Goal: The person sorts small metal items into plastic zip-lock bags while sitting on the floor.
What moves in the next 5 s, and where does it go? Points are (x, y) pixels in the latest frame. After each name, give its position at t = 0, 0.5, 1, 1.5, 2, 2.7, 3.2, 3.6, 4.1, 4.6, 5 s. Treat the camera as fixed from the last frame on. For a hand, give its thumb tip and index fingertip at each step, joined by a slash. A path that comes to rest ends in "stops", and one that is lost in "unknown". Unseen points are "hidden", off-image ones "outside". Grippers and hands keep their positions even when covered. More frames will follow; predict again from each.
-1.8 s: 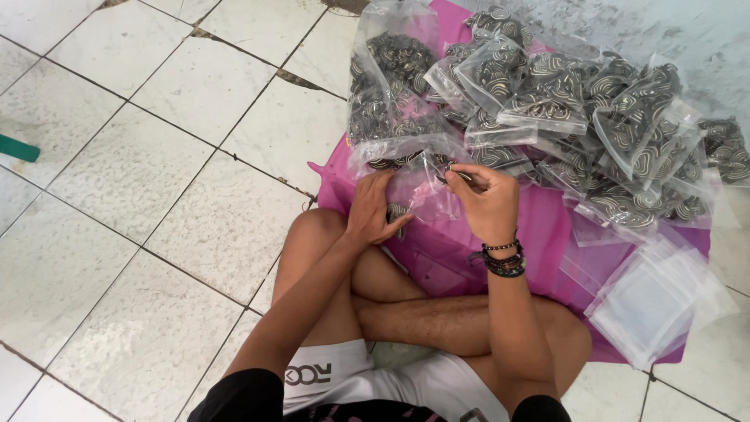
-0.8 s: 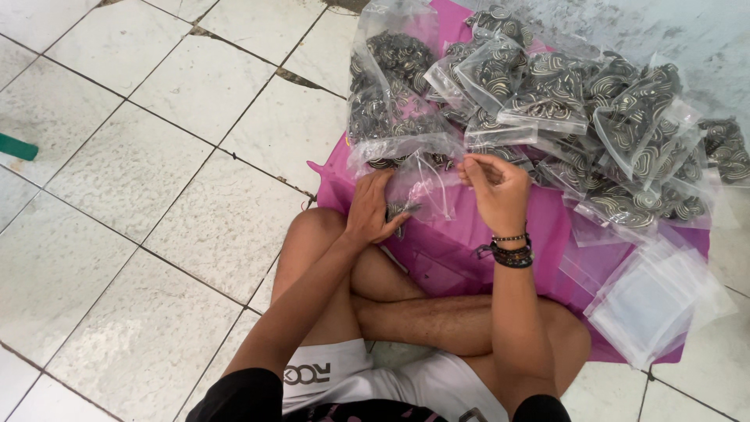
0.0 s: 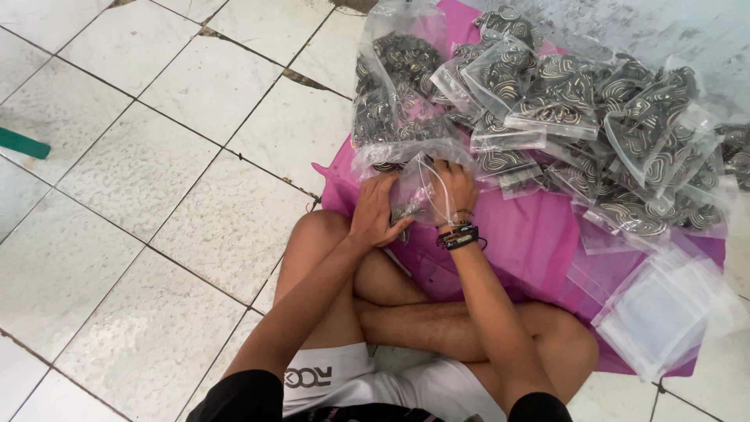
dark striped metal ornament: hidden (432, 162) (442, 162) (457, 172) (450, 183) (443, 198) hidden hidden hidden hidden hidden
dark striped metal ornament: hidden hidden hidden hidden hidden hidden hidden hidden (429, 161) (441, 163) (447, 165)
right hand: (431, 169)/(436, 168) (435, 165)/(439, 174) (440, 168)/(447, 158) (461, 175)/(465, 163) (455, 188)/(459, 171) (451, 190)/(443, 175) (440, 185)/(439, 176) (434, 174)/(428, 162) (427, 162)/(430, 167) (443, 171)/(447, 166) (446, 170)/(451, 163)

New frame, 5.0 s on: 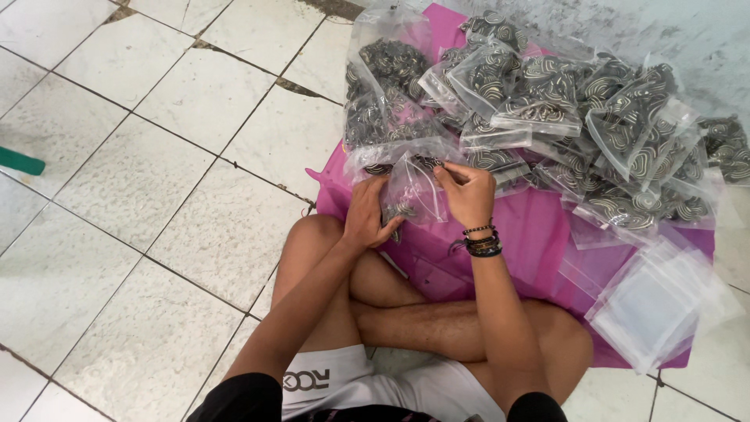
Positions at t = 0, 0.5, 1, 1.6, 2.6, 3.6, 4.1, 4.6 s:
dark striped metal ornament: (436, 165) (449, 175) (444, 178) (432, 186) hidden hidden hidden hidden
dark striped metal ornament: hidden hidden hidden hidden (420, 165) (425, 160) (441, 167) (438, 177)
right hand: (435, 170)/(440, 164) (449, 177)/(453, 166) (439, 181)/(442, 171) (434, 194)/(432, 181) (417, 175)/(431, 174) (430, 169)/(434, 156) (441, 172)/(445, 160) (434, 182)/(436, 170)

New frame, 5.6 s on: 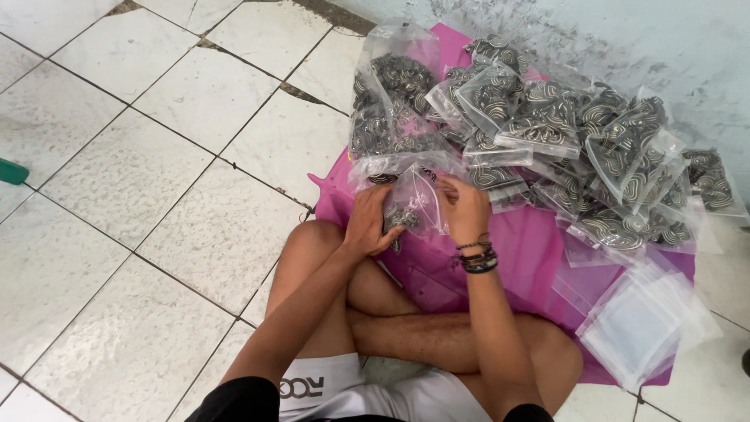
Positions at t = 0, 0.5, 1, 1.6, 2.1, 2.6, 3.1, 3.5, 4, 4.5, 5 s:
dark striped metal ornament: hidden hidden (430, 175) (445, 174) (432, 188) hidden hidden hidden hidden hidden hidden
right hand: (437, 193)/(438, 180) (426, 177)/(427, 182) (423, 171)/(429, 179) (452, 179)/(457, 172) (436, 193)/(441, 184) (440, 192)/(441, 182) (456, 186)/(483, 160) (461, 181)/(469, 161) (453, 181)/(458, 178) (429, 184)/(434, 183) (428, 172)/(432, 188)

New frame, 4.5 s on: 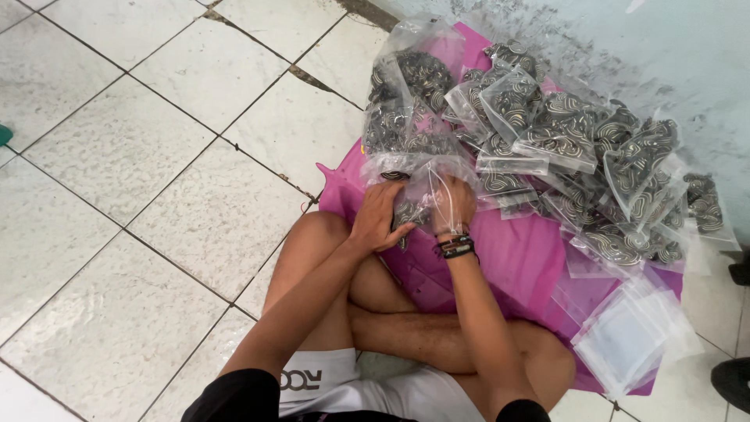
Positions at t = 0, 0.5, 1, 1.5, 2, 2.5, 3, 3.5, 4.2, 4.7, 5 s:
small clear zip-lock bag with metal pieces: (420, 203) (419, 201) (422, 202) (419, 200) (418, 204) (422, 208) (418, 208) (418, 208) (415, 199) (402, 198) (404, 202)
dark striped metal ornament: hidden hidden hidden hidden (457, 187) (471, 186) (461, 192) (453, 213) hidden hidden hidden
left hand: (416, 225)/(403, 183) (417, 222)/(405, 182) (418, 225)/(406, 184) (415, 224)/(403, 183) (413, 225)/(401, 184) (414, 229)/(401, 184) (414, 229)/(400, 185) (415, 229)/(403, 185) (406, 225)/(397, 184) (399, 223)/(388, 184) (398, 226)/(389, 185)
right hand: (437, 184)/(442, 183) (435, 172)/(437, 188) (436, 167)/(438, 184) (429, 173)/(431, 190) (449, 177)/(450, 179) (463, 193)/(466, 190) (453, 195)/(455, 191) (458, 200)/(454, 195) (448, 190)/(449, 186) (429, 170)/(434, 175) (430, 167)/(437, 187)

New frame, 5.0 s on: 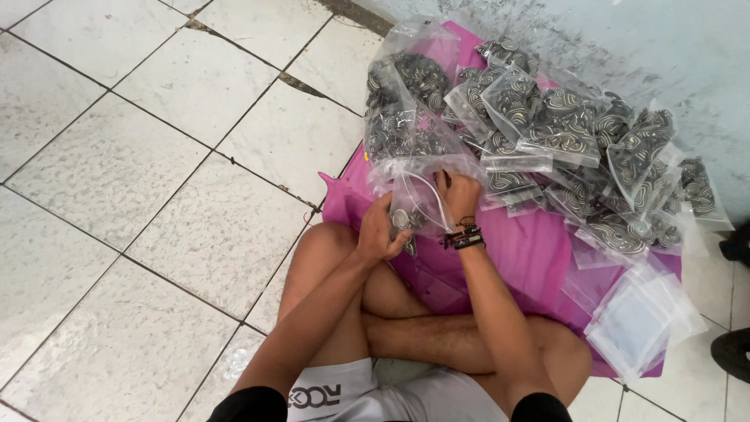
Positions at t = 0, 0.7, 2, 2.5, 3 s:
dark striped metal ornament: (445, 178) (464, 188) hidden hidden hidden
right hand: (435, 169)/(444, 189) (468, 198)/(466, 193) (454, 205)/(451, 201) (444, 216)/(449, 213) (452, 193)/(450, 187)

